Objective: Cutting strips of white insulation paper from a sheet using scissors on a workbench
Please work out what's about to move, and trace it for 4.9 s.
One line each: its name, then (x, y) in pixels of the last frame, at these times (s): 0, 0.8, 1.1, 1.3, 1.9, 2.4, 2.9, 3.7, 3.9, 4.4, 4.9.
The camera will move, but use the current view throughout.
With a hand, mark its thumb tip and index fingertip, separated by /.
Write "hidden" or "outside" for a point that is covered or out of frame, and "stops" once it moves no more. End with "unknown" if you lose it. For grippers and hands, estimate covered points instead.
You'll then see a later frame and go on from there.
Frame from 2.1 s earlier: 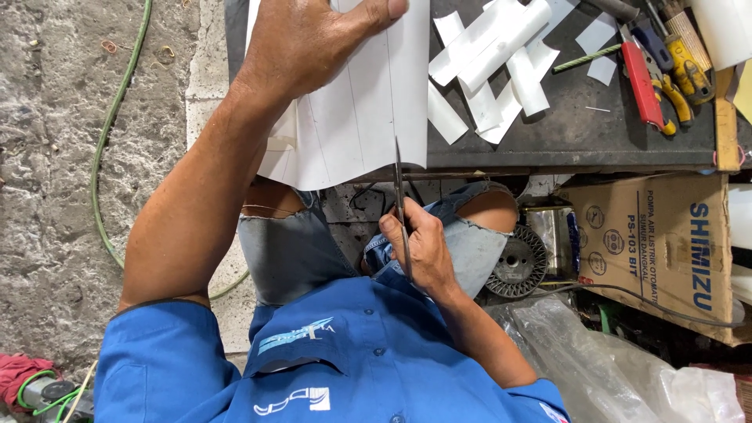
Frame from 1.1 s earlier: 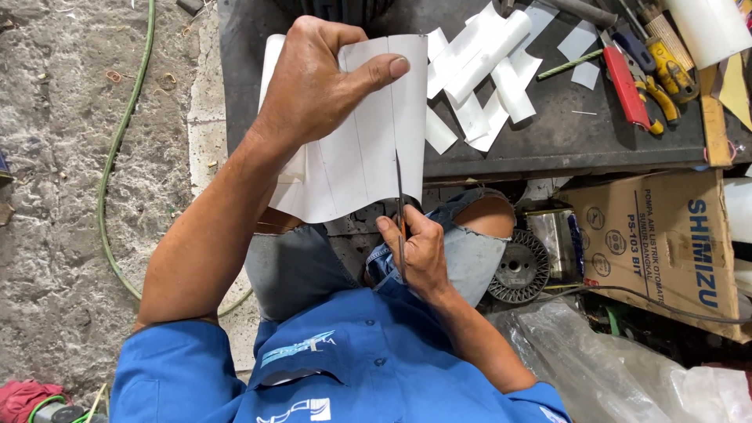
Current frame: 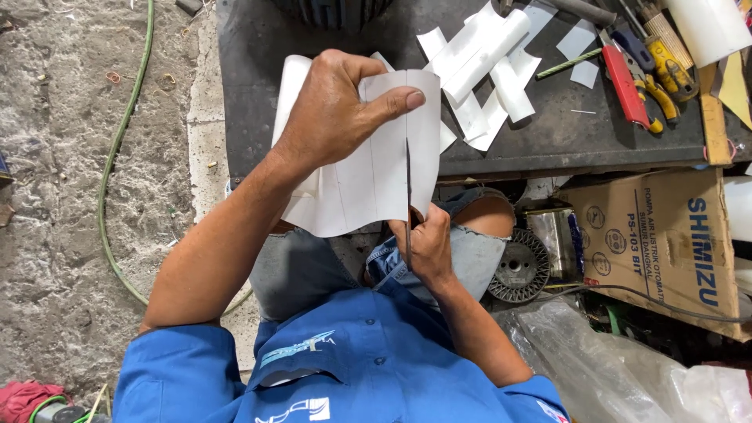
white insulation paper sheet: (353, 170) (350, 174) (350, 177) (351, 177) (336, 192) (333, 187) (341, 195) (345, 197) (347, 199) (350, 201) (350, 191)
dark metal scissors: (409, 206) (409, 197) (410, 192) (411, 193) (427, 191) (426, 181) (423, 172) (428, 176) (430, 176) (435, 170) (437, 155)
left hand: (423, 94)/(377, 116) (420, 102)/(373, 126) (402, 90)/(359, 120) (393, 96)/(366, 121) (409, 100)/(375, 113) (399, 83)/(358, 109) (402, 91)/(397, 121) (414, 101)/(402, 128) (416, 104)/(403, 132) (420, 104)/(410, 131) (422, 91)/(411, 120)
right hand: (391, 211)/(419, 232) (392, 206)/(415, 224) (399, 203)/(414, 220) (404, 196)/(420, 221) (429, 192)/(398, 220) (413, 198)/(414, 210) (403, 187)/(409, 204) (409, 187)/(414, 203) (408, 178)/(413, 196) (415, 184)/(423, 200) (420, 167)/(431, 190)

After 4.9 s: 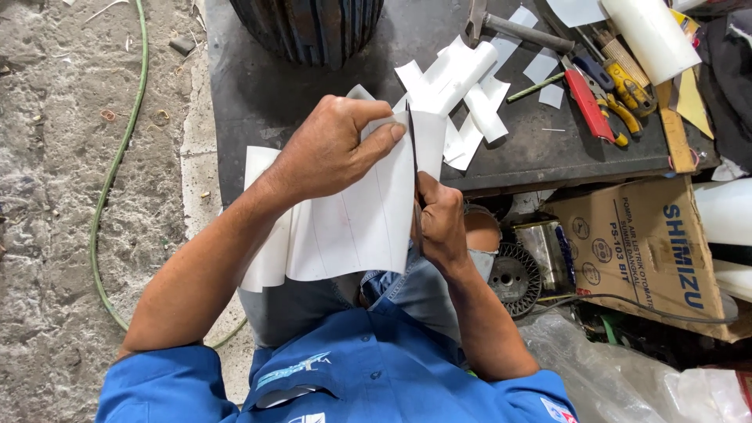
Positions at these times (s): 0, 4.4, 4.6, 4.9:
white insulation paper sheet: (335, 214) hidden hidden (317, 177)
dark metal scissors: (416, 176) (386, 232) (387, 233) (390, 228)
white paper strip: (430, 143) (400, 131) stops
right hand: (401, 188)/(413, 209) (370, 250)/(385, 264) (372, 248)/(387, 262) (373, 243)/(394, 260)

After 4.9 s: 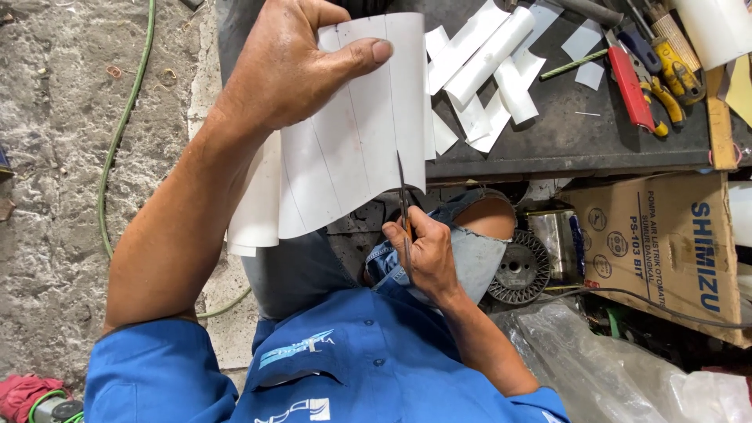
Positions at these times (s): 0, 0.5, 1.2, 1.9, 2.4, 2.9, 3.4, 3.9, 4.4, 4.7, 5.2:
white insulation paper sheet: (331, 150) (336, 158) (335, 161) (343, 176) (346, 185) (348, 188) (332, 172) (342, 191) (354, 180) (352, 186) (354, 198)
dark metal scissors: (404, 209) (408, 206) (408, 208) (412, 204) (421, 188) (422, 192) (417, 186) (432, 183) (433, 171) stops
left hand: (392, 45)/(324, 64) (401, 61)/(314, 75) (398, 66)/(320, 88) (411, 87)/(385, 109) (416, 103)/(363, 121) (418, 111)/(362, 132) (404, 86)/(349, 111) (420, 97)/(352, 125) (405, 70)/(395, 108) (411, 83)/(346, 115) (425, 102)/(359, 130)
right hand: (385, 224)/(407, 243) (385, 216)/(413, 236) (386, 220)/(401, 237) (392, 209)/(410, 237) (397, 204)/(411, 222) (417, 205)/(429, 220) (412, 205)/(403, 218) (421, 203)/(409, 207) (413, 197)/(393, 168) (414, 194)/(403, 192) (415, 190)/(410, 188)

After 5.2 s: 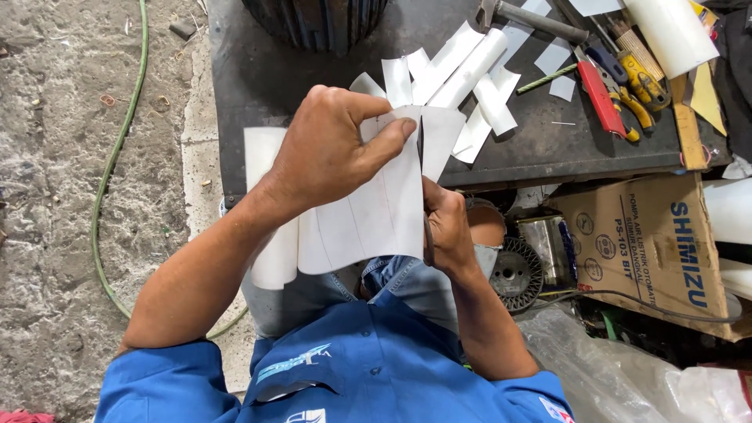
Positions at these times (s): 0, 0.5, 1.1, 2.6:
white insulation paper sheet: (347, 211) (348, 211) (347, 205) (334, 155)
dark metal scissors: (422, 179) (422, 176) (420, 168) (449, 146)
white paper strip: (441, 141) (440, 141) (435, 132) (412, 71)
left hand: (408, 121)/(349, 148) (409, 120)/(350, 147) (405, 111)/(346, 139) (358, 81)/(339, 91)
right hand: (404, 202)/(400, 201) (403, 202)/(394, 179) (400, 193)/(392, 172) (398, 174)/(415, 196)

